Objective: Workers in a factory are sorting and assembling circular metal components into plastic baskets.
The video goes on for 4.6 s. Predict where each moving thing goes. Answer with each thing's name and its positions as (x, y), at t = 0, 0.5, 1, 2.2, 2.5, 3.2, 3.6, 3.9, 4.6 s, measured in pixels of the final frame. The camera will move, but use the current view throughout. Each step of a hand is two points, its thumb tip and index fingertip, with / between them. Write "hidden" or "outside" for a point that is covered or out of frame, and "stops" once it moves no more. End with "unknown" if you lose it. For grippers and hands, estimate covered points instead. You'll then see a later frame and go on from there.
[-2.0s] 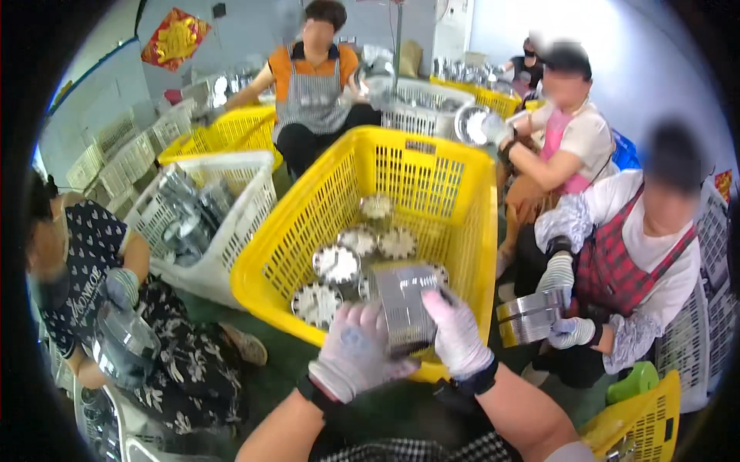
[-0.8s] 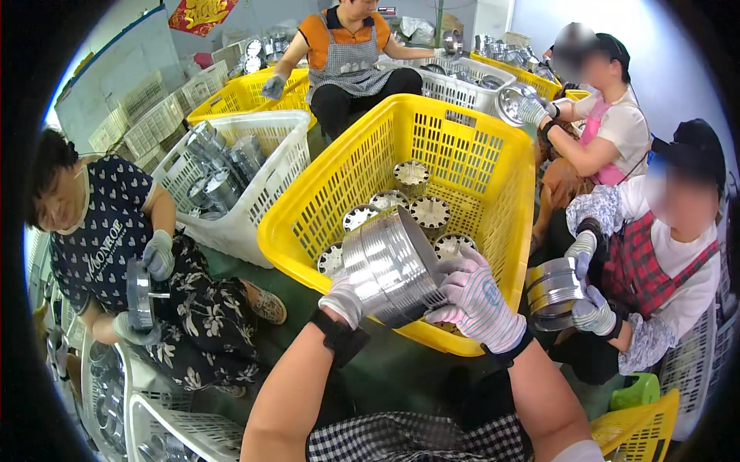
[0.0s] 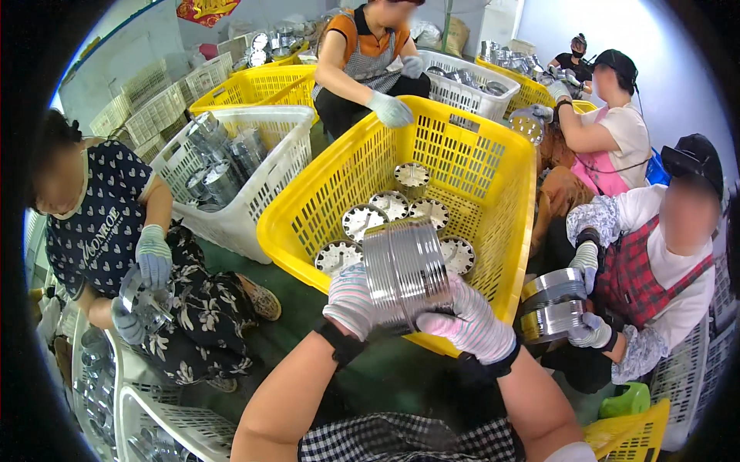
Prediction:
ribbed metal drum with perforated disc and shaft: (388, 281) (372, 276) (411, 269) (390, 256) (389, 232) (419, 210) (443, 226) (383, 228) (407, 261)
ribbed metal ring: (428, 273) (409, 263) (425, 267) (471, 237) (502, 224) (477, 192) outside outside hidden
left hand: (393, 284)/(387, 273) (398, 281)/(407, 256) (416, 333)/(409, 270) (341, 225)/(378, 219) (381, 238)/(381, 230) (429, 240)/(417, 226) (434, 231)/(428, 221) (387, 251)/(383, 239) (385, 286)/(383, 293)
right hand: (429, 314)/(416, 285) (427, 345)/(432, 291) (450, 282)/(437, 268) (462, 287)/(455, 274) (482, 261)/(482, 245) (520, 225)/(522, 201) outside/(183, 446) (414, 265)/(425, 216) (423, 290)/(437, 238)

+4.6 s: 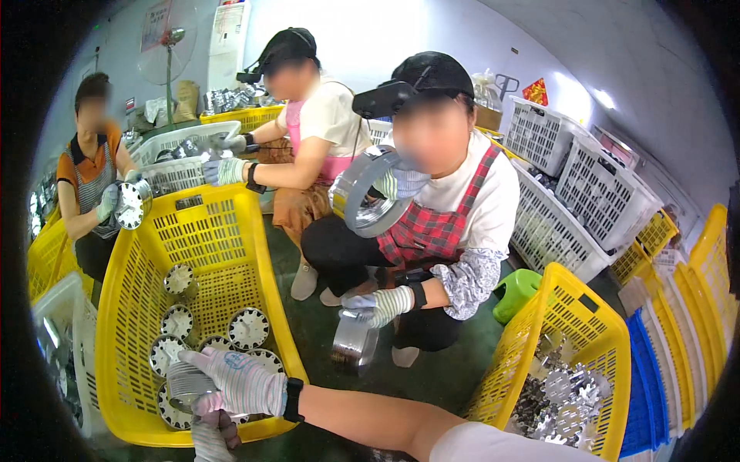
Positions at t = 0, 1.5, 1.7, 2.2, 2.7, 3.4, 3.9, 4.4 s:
ribbed metal drum with perforated disc and shaft: (194, 383) (205, 384) (197, 396) (208, 391) (185, 389) (196, 375) (200, 380) (192, 386)
left hand: (208, 408)/(212, 415) (237, 403)/(242, 409) (227, 405)/(224, 407) (229, 397)/(233, 408) (207, 400)/(201, 393) (176, 392)/(168, 377) (169, 389)/(173, 371) (160, 397)/(164, 369)
right hand: (210, 407)/(186, 358) (219, 410)/(206, 367) (201, 379)/(209, 366) (200, 346)/(214, 358) (221, 427)/(187, 371) (226, 364)/(205, 337) (221, 359)/(207, 340) (215, 363)/(203, 339)

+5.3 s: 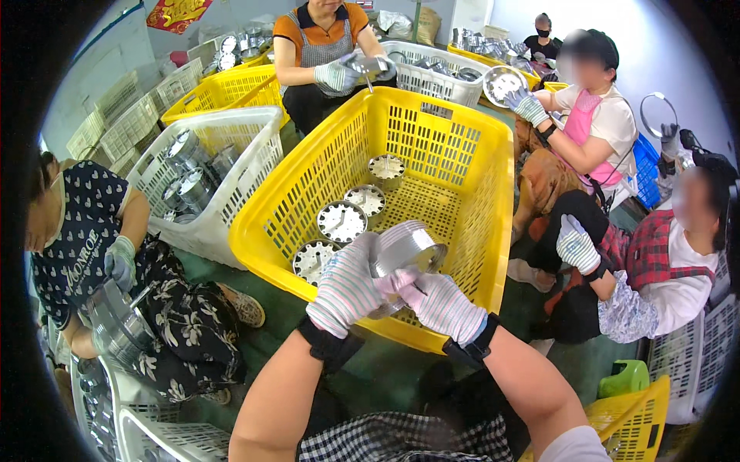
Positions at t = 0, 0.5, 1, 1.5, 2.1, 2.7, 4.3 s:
ribbed metal drum with perforated disc and shaft: (407, 259) (424, 252) (421, 260) (422, 259) (416, 295) (426, 238) (396, 255)
left hand: (423, 283)/(378, 250) (427, 296)/(389, 245) (427, 291)/(391, 247) (432, 283)/(396, 252) (381, 244)/(395, 256) (375, 239)/(362, 223) (389, 300)/(382, 295)
right hand: (402, 291)/(401, 289) (429, 272)/(421, 285) (412, 291)/(409, 310) (416, 292)/(416, 308) (475, 261)/(436, 254) (454, 259)/(453, 240) (402, 280)/(420, 238)

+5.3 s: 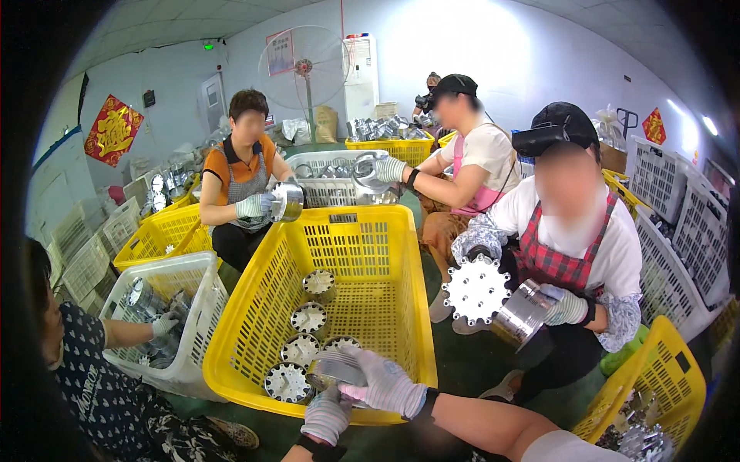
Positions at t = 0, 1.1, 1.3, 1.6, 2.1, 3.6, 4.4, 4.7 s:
ribbed metal drum with perforated disc and shaft: (341, 372) (333, 372) (331, 373) (355, 382) (349, 386) (318, 365) (310, 370) (300, 378)
left hand: (350, 400)/(341, 400) (330, 394)/(336, 398) (338, 394)/(341, 402) (357, 401)/(360, 402) (336, 416)/(340, 411) (309, 389)/(314, 399) (297, 381)/(305, 393) (300, 392)/(312, 394)
right hand: (346, 391)/(349, 350) (343, 399)/(339, 349) (346, 380)/(341, 357) (348, 361)/(356, 365) (347, 363)/(346, 367) (364, 357)/(376, 314) (321, 376)/(323, 340) (323, 398)/(328, 361)

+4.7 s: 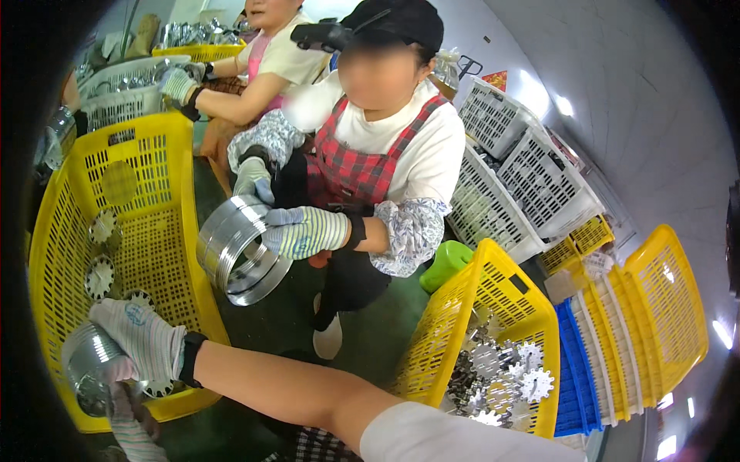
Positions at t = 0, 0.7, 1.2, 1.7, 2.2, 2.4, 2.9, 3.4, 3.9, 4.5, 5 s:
ribbed metal drum with perforated disc and shaft: (98, 367) (90, 362) (96, 355) (129, 355) (99, 342) (104, 327) (124, 291) (108, 323) (113, 336) (146, 361) (121, 353)
left hand: (113, 383)/(125, 379) (109, 389)/(112, 398) (148, 380)/(148, 386) (147, 363)/(153, 373) (122, 359)/(121, 347) (123, 342)/(133, 341) (81, 337)/(71, 332) (86, 348)/(92, 330) (101, 367)/(87, 332) (129, 379)/(118, 338) (69, 350)/(91, 327)
right hand: (117, 394)/(106, 337) (106, 404)/(96, 347) (89, 348)/(104, 339) (115, 298)/(125, 313) (119, 363)/(113, 333) (123, 338)/(109, 292) (135, 269)/(133, 255) (127, 278)/(114, 279) (128, 293)/(119, 279) (133, 310)/(138, 301) (99, 365)/(93, 351)

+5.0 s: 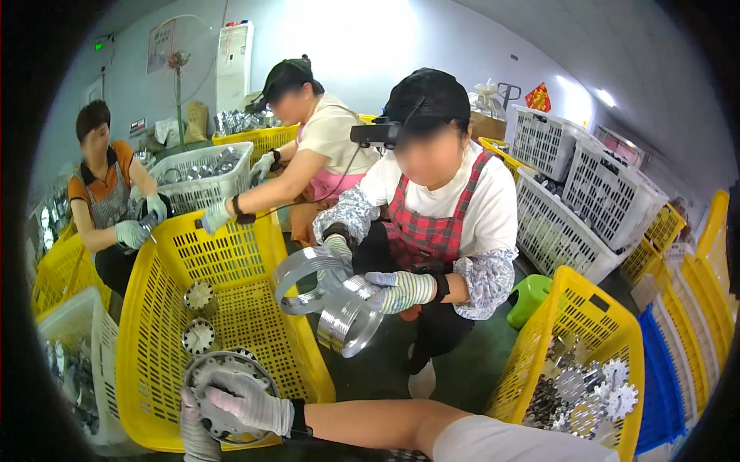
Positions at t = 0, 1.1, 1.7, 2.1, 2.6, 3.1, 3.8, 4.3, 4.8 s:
ribbed metal drum with perforated disc and shaft: (229, 396) (231, 430) (244, 399) (241, 400) (245, 393) (229, 374) (216, 379) (216, 365) (228, 357)
left hand: (174, 392)/(197, 377) (186, 398)/(209, 399) (195, 381)/(217, 384) (191, 375)/(211, 374) (200, 387)/(211, 376) (178, 370)/(196, 360) (176, 398)/(192, 381) (237, 404)/(186, 379) (272, 419)/(210, 377)
right hand: (210, 403)/(202, 394) outside (216, 406)/(230, 413) (233, 426)/(245, 423) (230, 432)/(244, 432) (239, 383)/(235, 347) (221, 422)/(219, 363) (222, 395)/(226, 390) (235, 383)/(223, 380)

